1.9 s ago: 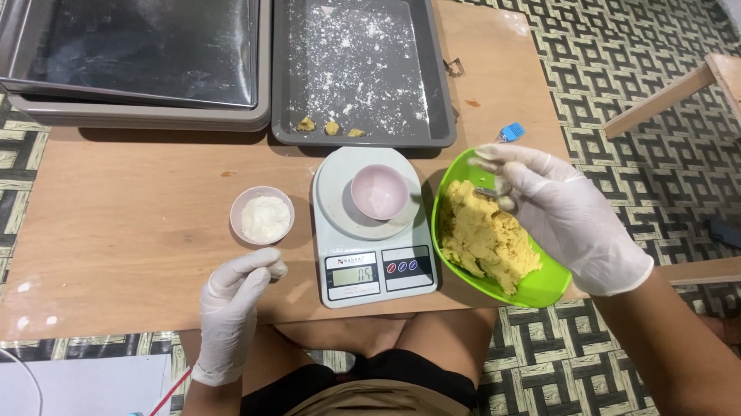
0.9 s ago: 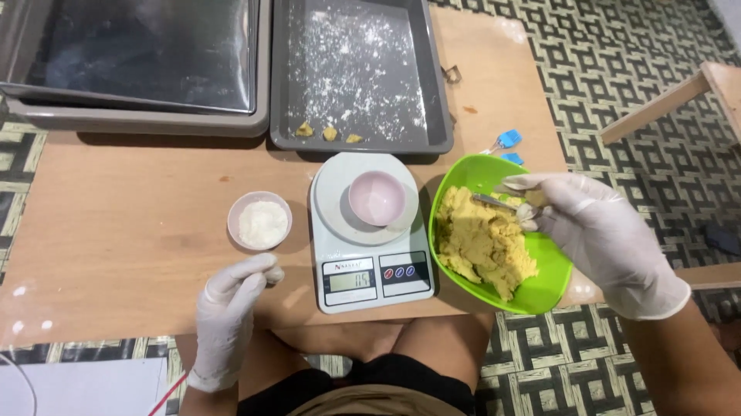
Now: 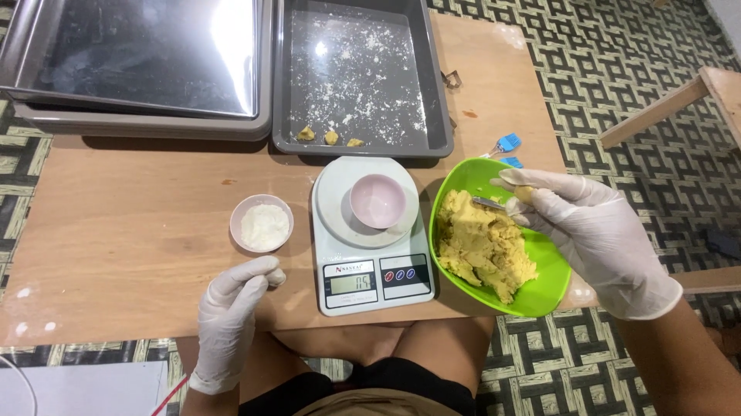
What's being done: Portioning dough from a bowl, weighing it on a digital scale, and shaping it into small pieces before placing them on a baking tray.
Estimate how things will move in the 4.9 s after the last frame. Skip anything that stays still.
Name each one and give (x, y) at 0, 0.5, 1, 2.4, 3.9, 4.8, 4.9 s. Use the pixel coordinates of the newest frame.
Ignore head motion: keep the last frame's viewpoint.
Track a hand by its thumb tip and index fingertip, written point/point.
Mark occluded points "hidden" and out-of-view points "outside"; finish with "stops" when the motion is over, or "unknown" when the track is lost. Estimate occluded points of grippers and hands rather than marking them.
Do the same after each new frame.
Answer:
small piece of yellow dough: (523, 193) (479, 183) (500, 180) (456, 191) (367, 202) (363, 193) (363, 189)
right hand: (528, 195)/(512, 172) (488, 186)/(465, 164) (494, 189)/(482, 161) (467, 193)/(447, 173) (384, 209)/(389, 214) (381, 199)/(361, 212) (367, 188)/(356, 188)

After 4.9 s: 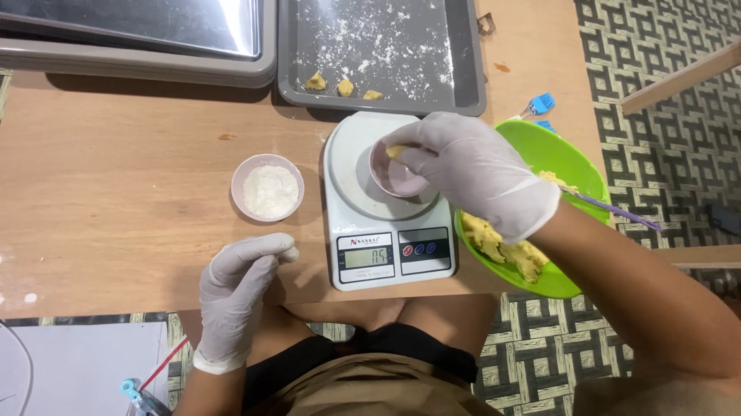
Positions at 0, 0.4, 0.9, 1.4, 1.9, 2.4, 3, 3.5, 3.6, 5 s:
small piece of yellow dough: (395, 151) (407, 274) (429, 297) (428, 293) (384, 279) (403, 277) (432, 287) (406, 163) (401, 159) hidden
left hand: (272, 259)/(283, 244) (417, 300)/(420, 244) (433, 308)/(444, 273) (433, 298)/(446, 286) (382, 289)/(394, 264) (405, 282)/(406, 246) (396, 308)/(410, 272) (267, 269)/(286, 239) (271, 262)/(289, 236) (329, 245)/(339, 227)
right hand: (401, 151)/(385, 150) (429, 285)/(410, 263) (439, 310)/(446, 285) (440, 304)/(446, 290) (577, 237)/(586, 207) (561, 261)/(566, 241) (428, 296)/(421, 270) (415, 165)/(387, 156) (408, 157)/(386, 149) (396, 171)/(396, 170)

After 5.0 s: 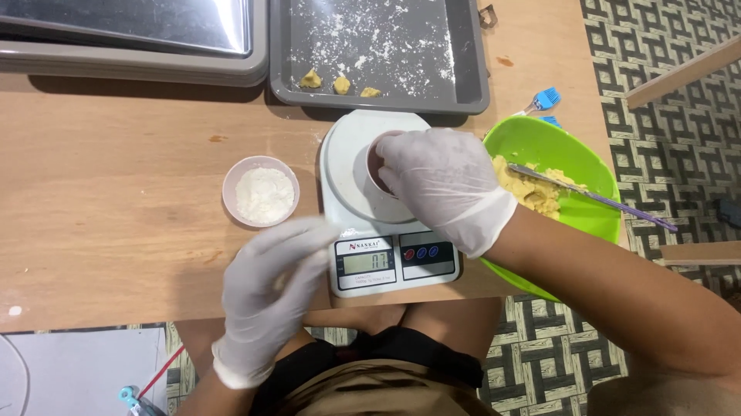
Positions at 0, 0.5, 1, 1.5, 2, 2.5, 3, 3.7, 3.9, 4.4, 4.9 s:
small piece of yellow dough: hidden hidden (442, 242) (445, 266) (460, 267) (478, 275) (476, 266) (465, 265) (433, 211) (417, 200) (404, 190)
left hand: (325, 253)/(335, 233) (377, 188)/(381, 164) (448, 263)/(448, 217) (455, 288)/(454, 247) (465, 280)/(470, 250) (482, 285)/(496, 256) (476, 279)/(480, 246) (467, 280)/(471, 245) (440, 230)/(436, 192) (418, 141)/(405, 170) (439, 147)/(426, 172)
right hand: (396, 172)/(396, 171) (396, 172)/(385, 165) (448, 236)/(446, 227) (469, 268)/(445, 260) (479, 277)/(474, 261) (504, 263)/(492, 254) (495, 278)/(497, 263) (530, 279)/(526, 271) (570, 229)/(551, 206) (584, 229)/(583, 216) (589, 230)/(585, 217)

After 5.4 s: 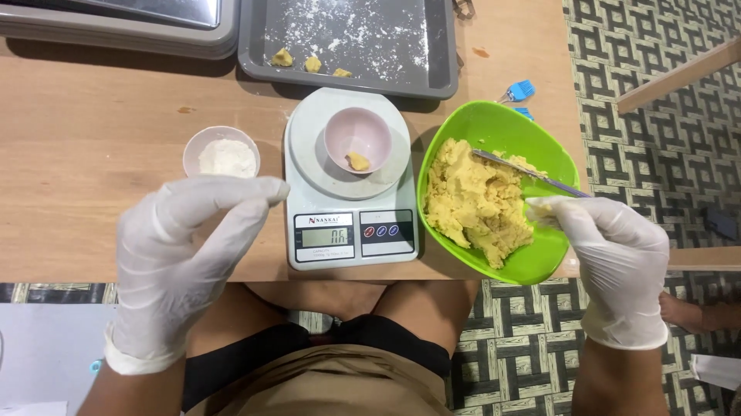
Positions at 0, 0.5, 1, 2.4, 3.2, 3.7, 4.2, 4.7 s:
small piece of yellow dough: (358, 162) (358, 162) (358, 162) (352, 151) (351, 135) (351, 122) (350, 182) (367, 215)
left hand: (260, 201)/(273, 195) (244, 231)/(257, 228) (222, 235)/(237, 226) (194, 208)/(223, 200) (167, 203)/(212, 178) (255, 174)/(260, 130) (355, 195)/(371, 161) (376, 229)/(398, 193)
right hand: (556, 203)/(547, 205) (530, 211)/(531, 191) (523, 195)/(517, 177) (359, 154)/(366, 157) (364, 142)/(359, 156) (351, 113)/(343, 104) (365, 191)/(348, 159) (391, 223)/(376, 200)

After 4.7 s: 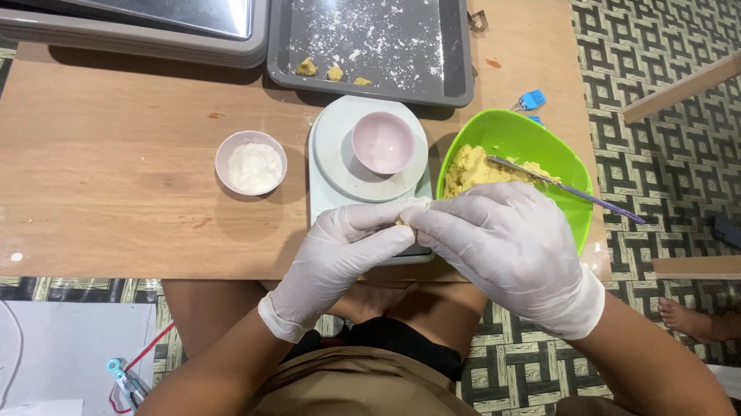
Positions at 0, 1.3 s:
small piece of yellow dough: (401, 222) (352, 246)
left hand: (409, 235)/(427, 202) (352, 254)/(366, 230)
right hand: (425, 230)/(413, 208) (543, 211)/(535, 201)

